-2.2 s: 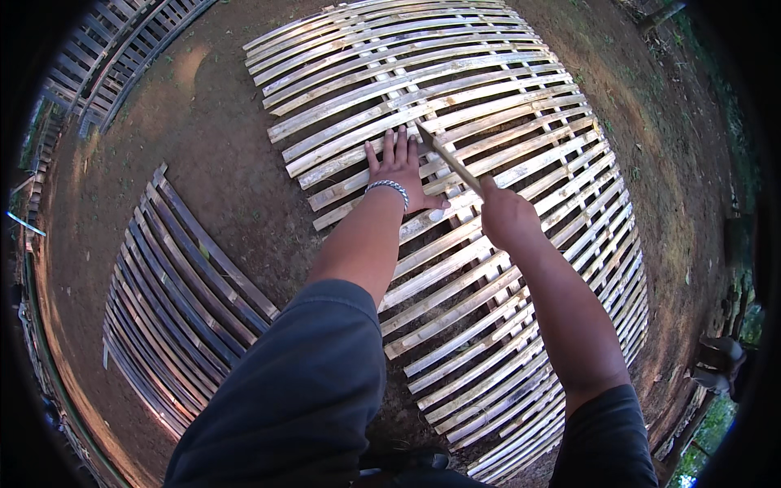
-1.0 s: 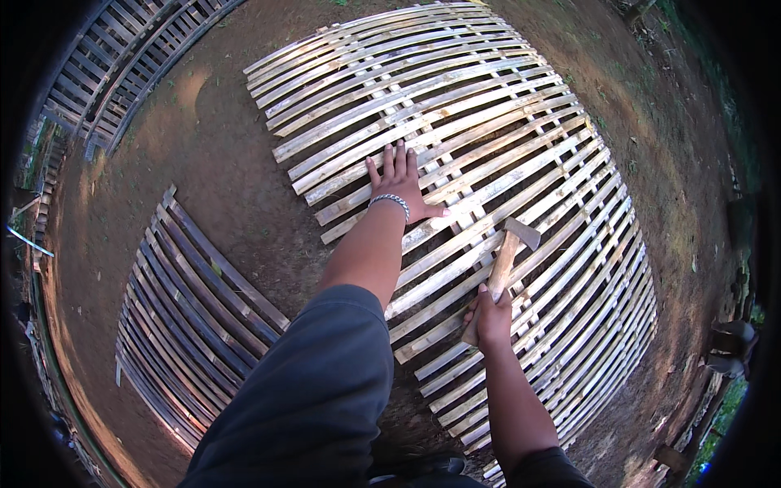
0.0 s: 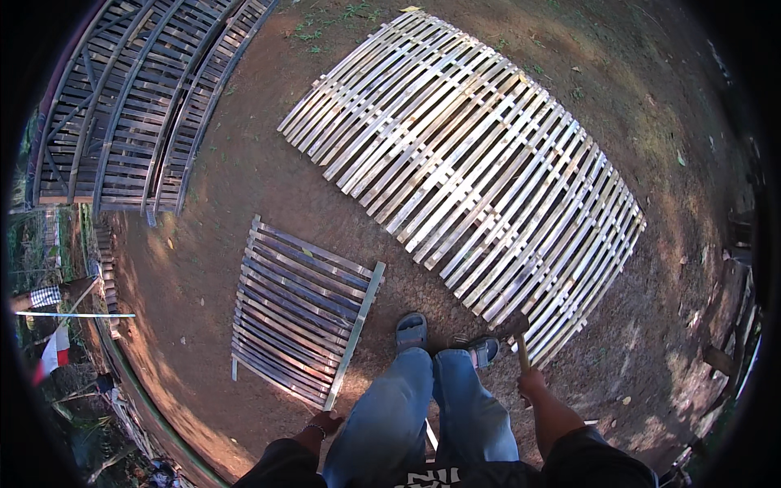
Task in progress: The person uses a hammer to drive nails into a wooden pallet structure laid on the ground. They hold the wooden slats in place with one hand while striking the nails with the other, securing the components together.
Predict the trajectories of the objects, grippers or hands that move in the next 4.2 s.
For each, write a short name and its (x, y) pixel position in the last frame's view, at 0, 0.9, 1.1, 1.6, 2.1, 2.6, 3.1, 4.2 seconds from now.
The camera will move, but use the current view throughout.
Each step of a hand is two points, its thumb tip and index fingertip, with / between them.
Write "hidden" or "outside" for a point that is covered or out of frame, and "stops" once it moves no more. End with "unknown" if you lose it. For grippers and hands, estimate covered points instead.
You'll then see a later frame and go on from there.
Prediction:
wooden-handled hatchet: (522, 351) (473, 348) (479, 378) (496, 388) (482, 321) (432, 194) (434, 146) (435, 149)
left hand: (344, 418)/(331, 414) (301, 364)/(296, 354) (293, 382)/(296, 378) (268, 374)/(265, 362) (304, 233)/(297, 226) (385, 148)/(370, 135) stops
right hand: (518, 378)/(522, 371) (464, 383)/(473, 379) (470, 409)/(482, 405) (479, 412)/(488, 409) (471, 349)/(484, 345) (423, 216)/(434, 213) (436, 165)/(445, 160) (440, 172)/(448, 165)

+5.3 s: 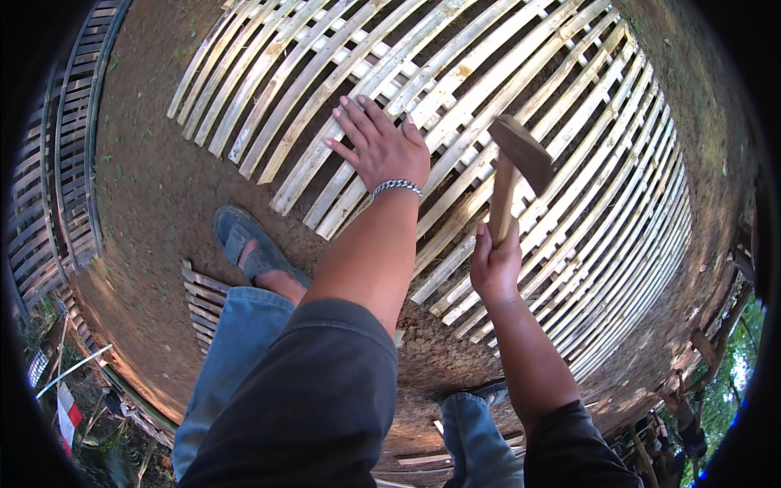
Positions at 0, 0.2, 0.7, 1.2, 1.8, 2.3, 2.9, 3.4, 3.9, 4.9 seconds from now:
wooden-handled hatchet: (504, 189) (489, 151) (516, 168) (450, 181) (496, 181) (500, 177) (477, 172) (449, 181) (500, 175) (490, 160)
right hand: (479, 226)/(494, 212) (482, 207)/(495, 190) (491, 213)/(504, 202) (438, 229)/(453, 225) (444, 219)/(448, 220) (454, 214)/(458, 213) (439, 219)/(449, 221) (426, 226)/(437, 226) (446, 219)/(456, 216) (457, 210)/(469, 205)

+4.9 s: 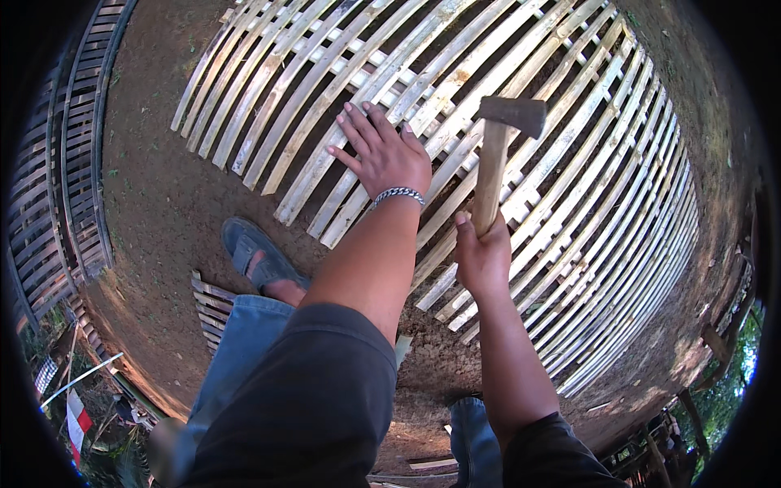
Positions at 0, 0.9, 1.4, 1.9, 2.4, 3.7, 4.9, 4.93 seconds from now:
wooden-handled hatchet: (492, 165) (477, 109) (500, 42) (483, 106) (499, 135) (464, 142) (501, 116) (498, 116)
right hand: (460, 216)/(472, 211) (488, 167)/(503, 152) (508, 121)/(522, 102) (516, 169)/(530, 154) (527, 184)/(539, 168) (509, 182)/(518, 168) (501, 171)/(511, 166) (500, 169)/(510, 163)

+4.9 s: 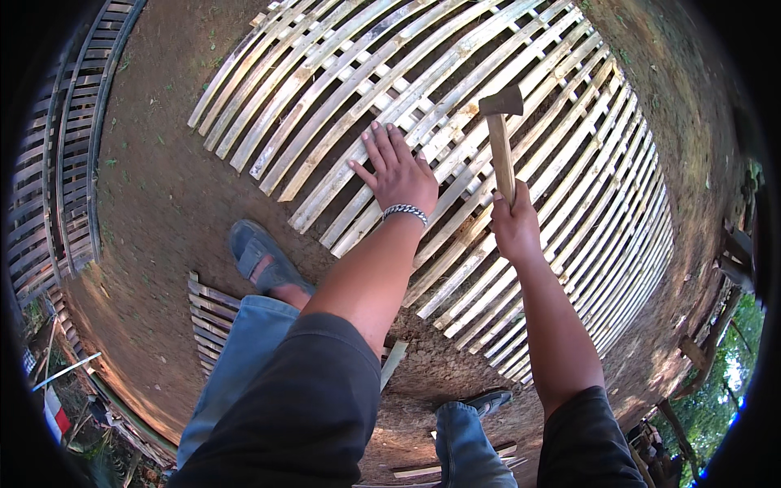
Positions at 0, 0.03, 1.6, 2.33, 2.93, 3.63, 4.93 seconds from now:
wooden-handled hatchet: (500, 146) (498, 146) (487, 166) (501, 165) (460, 146) (465, 158) (451, 138)
left hand: (416, 153)/(386, 128) (412, 150)/(384, 125) (390, 127)/(361, 100) unknown
right hand: (498, 195)/(505, 190) (497, 193)/(504, 187) (454, 185)/(451, 191) (445, 192)/(454, 191) (440, 193)/(453, 189) (457, 202)/(470, 191) (494, 182)/(503, 171)

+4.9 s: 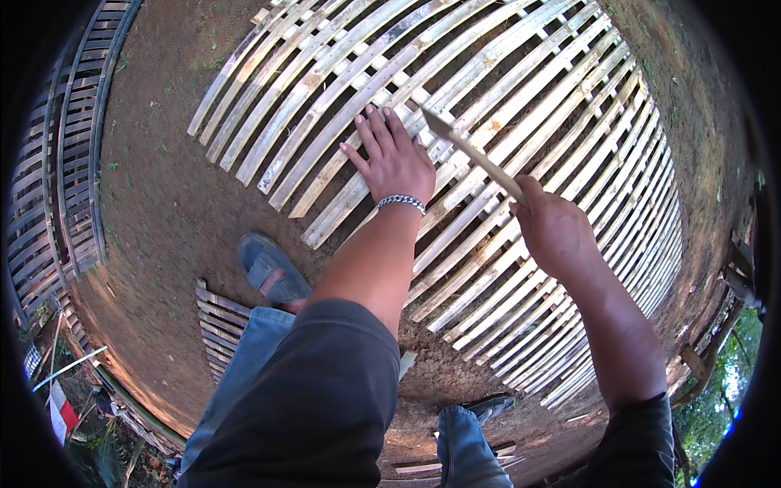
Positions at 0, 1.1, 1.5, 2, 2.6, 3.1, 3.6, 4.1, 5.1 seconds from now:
wooden-handled hatchet: (476, 156) (469, 180) (468, 184) (536, 125) (476, 125) (483, 113) (518, 62) (474, 134) (511, 51)
left hand: (414, 142)/(385, 110) (414, 138)/(384, 106) (384, 112)/(349, 92) (379, 108)/(342, 88) (380, 108)/(346, 86) stops
right hand: (518, 207)/(527, 195) (489, 228)/(499, 216) (476, 230)/(489, 219) (507, 172)/(523, 158) (486, 174)/(498, 162) (504, 170)/(515, 151) (513, 141)/(526, 123) (512, 176)/(519, 156) (514, 138)/(531, 112)

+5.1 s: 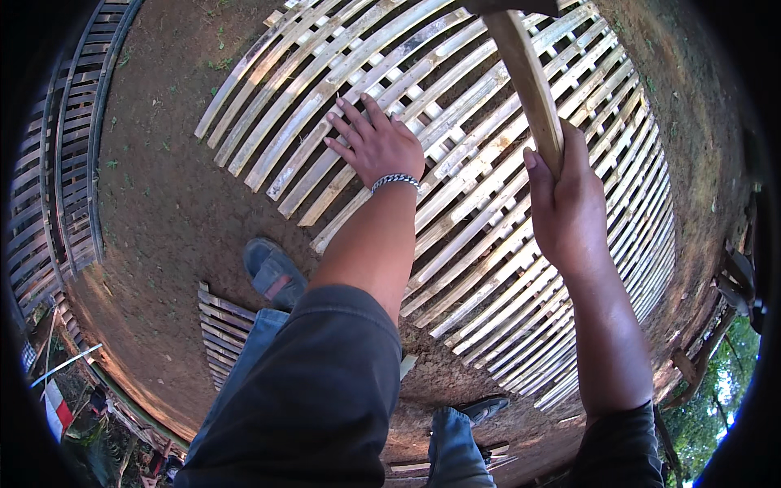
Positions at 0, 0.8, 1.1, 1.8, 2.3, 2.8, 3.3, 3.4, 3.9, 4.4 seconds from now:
wooden-handled hatchet: (528, 79) (473, 142) (464, 162) (488, 123) (471, 172) (472, 123) (465, 68) (464, 109) (513, 235) (437, 377)
left hand: (390, 121)/(360, 97) (392, 119)/(362, 94) (396, 120)/(366, 95) (395, 121)/(366, 96) (395, 120)/(365, 95) (397, 119)/(363, 94) (394, 118)/(361, 93) (396, 118)/(362, 93) (396, 122)/(364, 96) (357, 182)/(324, 151)
right hand: (525, 164)/(541, 139) (487, 206)/(500, 185) (506, 206)/(510, 189) (499, 199)/(510, 173) (498, 222)/(508, 207) (482, 170)/(497, 153) (478, 138)/(491, 111) (482, 162)/(492, 140) (487, 274)/(490, 274) (446, 406)/(453, 392)

